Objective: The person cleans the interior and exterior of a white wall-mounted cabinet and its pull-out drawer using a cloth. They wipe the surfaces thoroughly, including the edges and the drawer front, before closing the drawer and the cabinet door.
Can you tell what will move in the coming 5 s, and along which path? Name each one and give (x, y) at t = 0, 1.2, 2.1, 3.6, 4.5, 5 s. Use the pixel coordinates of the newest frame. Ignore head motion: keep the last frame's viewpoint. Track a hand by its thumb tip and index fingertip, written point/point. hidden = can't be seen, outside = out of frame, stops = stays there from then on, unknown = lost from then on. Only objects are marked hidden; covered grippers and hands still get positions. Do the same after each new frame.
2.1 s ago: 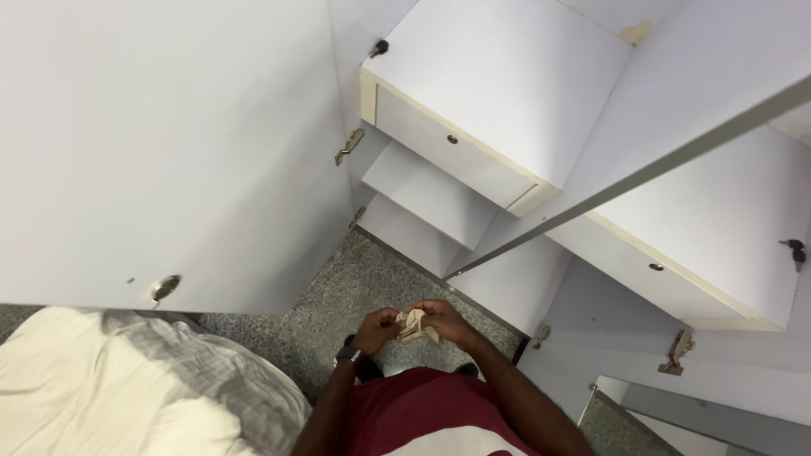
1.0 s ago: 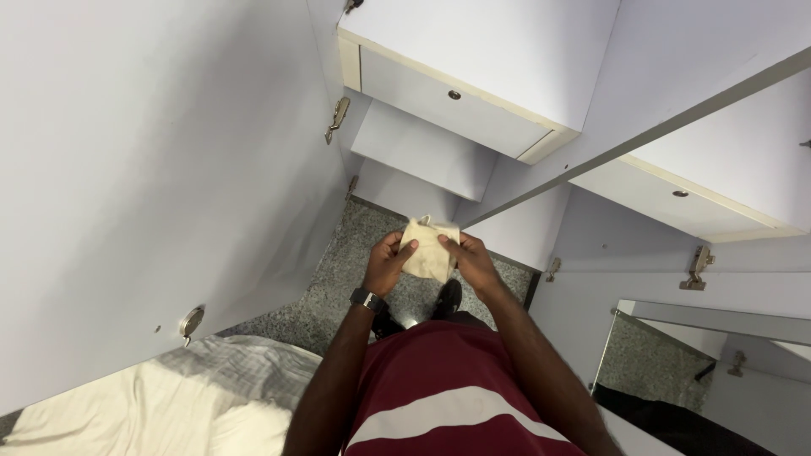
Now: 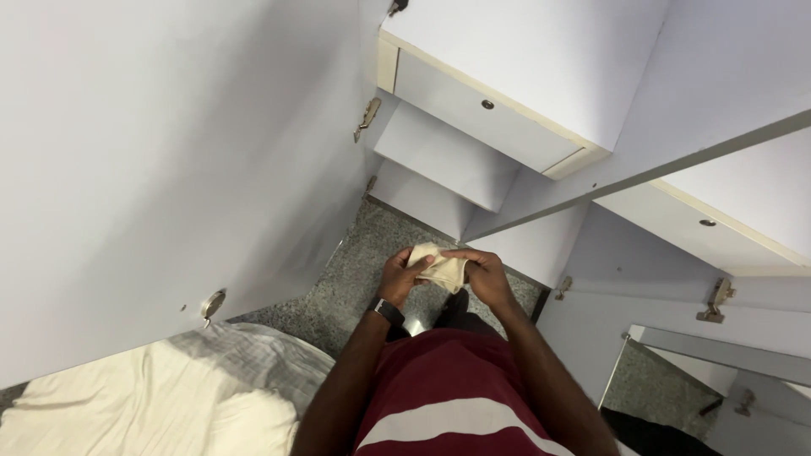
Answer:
beige cleaning cloth: (440, 267) outside outside outside outside outside
left hand: (431, 255)/(429, 251) outside outside outside outside outside
right hand: (465, 262)/(445, 251) outside outside outside outside outside

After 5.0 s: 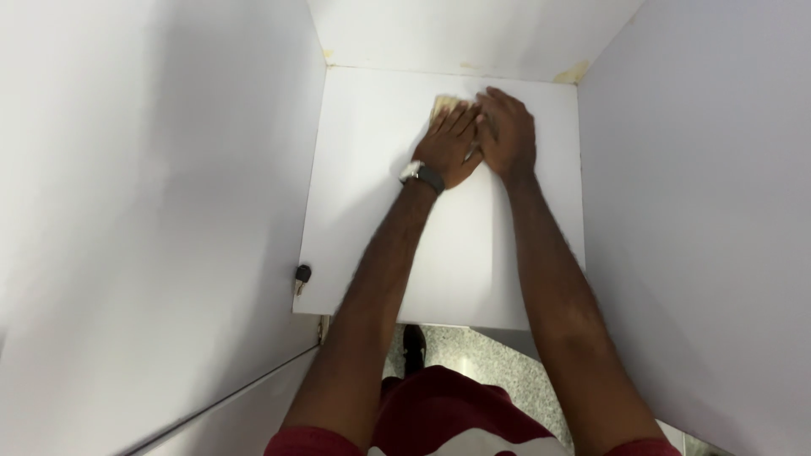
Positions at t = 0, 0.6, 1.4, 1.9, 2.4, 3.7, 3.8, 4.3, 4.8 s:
beige cleaning cloth: (454, 113) (483, 110) (575, 108) (559, 248) (516, 191) (415, 231) (416, 217) (375, 152) (397, 245)
left hand: (483, 152)/(475, 109) (451, 165)/(434, 128) (450, 153)/(428, 119) (432, 171)/(411, 138) (448, 152)/(428, 124) (399, 252)/(391, 218) (389, 255)/(369, 223) (395, 255)/(357, 221) (398, 271)/(382, 234)
right hand: (487, 120)/(484, 95) (459, 133)/(470, 101) (528, 123)/(581, 106) (512, 265)/(570, 240) (520, 242)/(549, 217) (416, 270)/(414, 237) (413, 255)/(416, 218) (359, 177)/(360, 148) (426, 252)/(419, 237)

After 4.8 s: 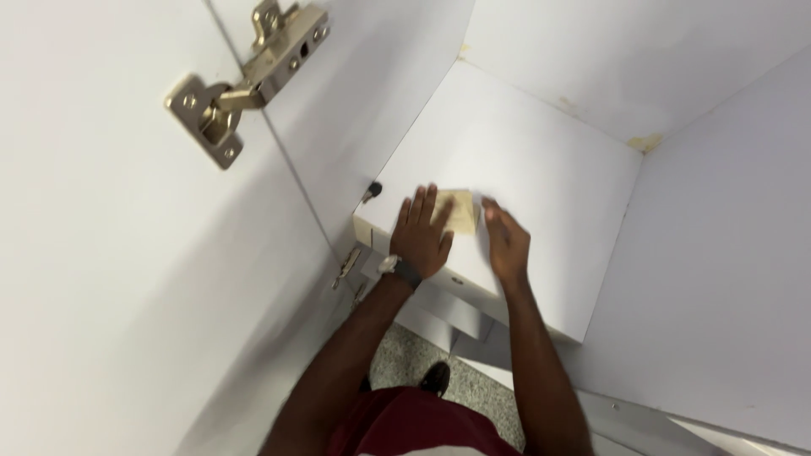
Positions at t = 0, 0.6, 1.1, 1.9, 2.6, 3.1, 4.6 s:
beige cleaning cloth: (454, 210) (454, 122) (463, 223) (469, 194) (484, 227) (516, 185) (541, 272)
left hand: (447, 231)/(448, 194) (475, 146)/(454, 114) (467, 246)/(461, 210) (441, 254)/(418, 214) (488, 233)/(474, 195) (528, 196)/(524, 161) (461, 206)/(457, 172)
right hand: (483, 217)/(479, 206) (484, 223)/(486, 210) (476, 220)/(476, 218) (457, 201)/(460, 176) (523, 262)/(511, 249) (541, 266)/(537, 244) (524, 280)/(556, 261)

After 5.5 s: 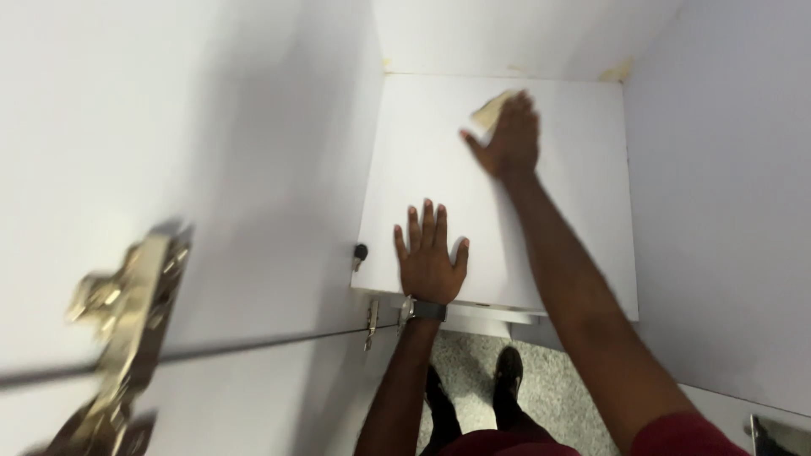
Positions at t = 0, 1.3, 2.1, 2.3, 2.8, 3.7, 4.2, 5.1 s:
beige cleaning cloth: (501, 113) (488, 302) (463, 242) (431, 186) (434, 224) (481, 220) (513, 311) (411, 311)
left hand: (463, 238)/(436, 205) (517, 316)/(455, 273) (482, 261)/(456, 239) (455, 201)/(421, 181) (475, 244)/(431, 234) (495, 240)/(477, 214) (504, 334)/(502, 312) (425, 347)/(410, 320)
right hand: (462, 133)/(514, 95) (477, 298)/(463, 281) (497, 293)/(482, 266) (494, 289)/(485, 264) (500, 291)/(494, 281) (500, 256)/(489, 221) (518, 341)/(517, 304) (423, 339)/(410, 310)

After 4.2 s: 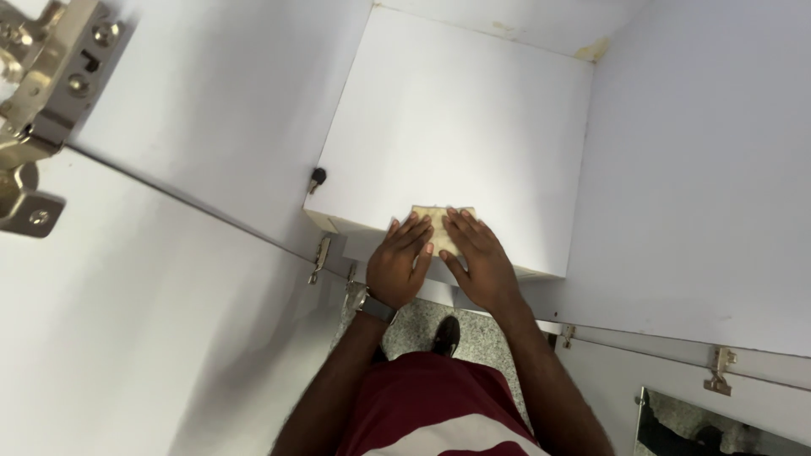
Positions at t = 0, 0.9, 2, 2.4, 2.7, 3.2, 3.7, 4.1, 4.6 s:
beige cleaning cloth: (441, 228) (346, 216) (522, 233) (520, 230) (504, 229) (533, 199) (455, 206) (544, 208) (540, 203)
left hand: (428, 245)/(431, 228) (354, 251)/(343, 223) (519, 259)/(534, 234) (518, 256)/(534, 232) (482, 230)/(485, 198) (457, 186)/(447, 147) (432, 193)/(425, 162) (399, 260)/(385, 232) (334, 236)/(366, 233)
right hand: (440, 254)/(445, 220) (354, 244)/(344, 214) (521, 268)/(540, 238) (520, 266)/(536, 236) (495, 261)/(494, 235) (496, 199)/(524, 175) (425, 230)/(426, 202) (512, 224)/(520, 204) (515, 279)/(504, 277)

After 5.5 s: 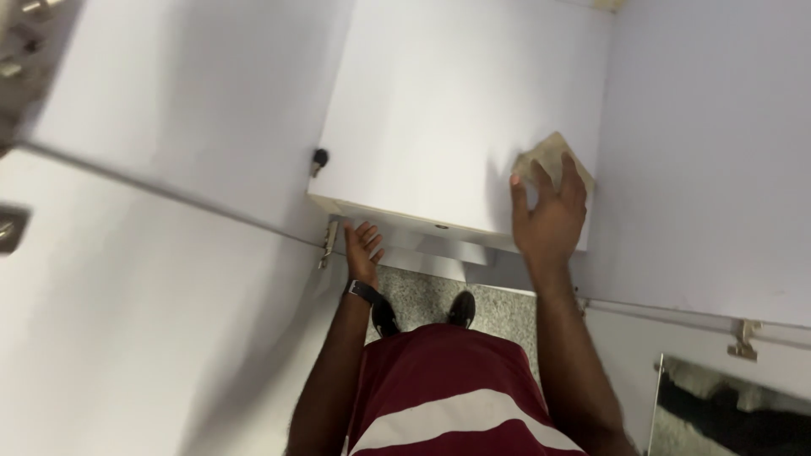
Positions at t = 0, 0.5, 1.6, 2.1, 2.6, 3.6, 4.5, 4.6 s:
beige cleaning cloth: (555, 170) (582, 143) stops
black-headed key: (319, 160) (319, 160) (454, 269) (458, 261) (465, 242) (461, 231) stops
left hand: (343, 227)/(365, 225) (367, 234)/(379, 233) (449, 274)/(449, 270) (463, 285)/(454, 259) (463, 257)/(462, 238) (461, 246)/(460, 223) (459, 235)/(461, 221) (461, 234)/(461, 224)
right hand: (514, 178)/(537, 159) (359, 179)/(340, 153) (462, 278)/(462, 274) (465, 264)/(464, 263) (466, 252)/(465, 246) (461, 236)/(462, 233) stops

